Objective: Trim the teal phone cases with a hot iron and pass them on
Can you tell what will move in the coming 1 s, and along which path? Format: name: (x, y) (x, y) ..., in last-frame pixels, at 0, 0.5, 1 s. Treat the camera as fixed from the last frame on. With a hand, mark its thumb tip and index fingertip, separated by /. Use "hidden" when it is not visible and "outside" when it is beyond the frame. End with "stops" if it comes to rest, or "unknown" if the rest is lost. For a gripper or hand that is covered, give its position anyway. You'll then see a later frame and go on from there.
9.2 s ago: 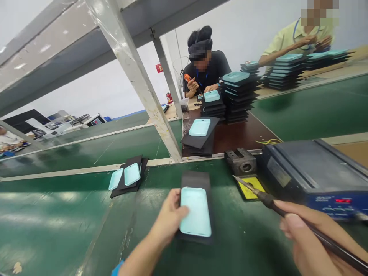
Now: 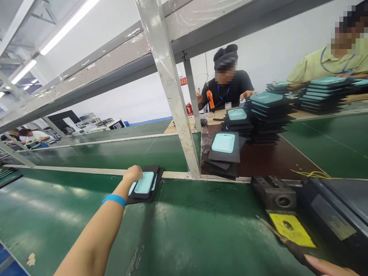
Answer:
teal phone case on black pad: (144, 182) (145, 180) (247, 248)
left hand: (145, 175)/(142, 174) (149, 169)/(145, 169) (240, 227)/(226, 198)

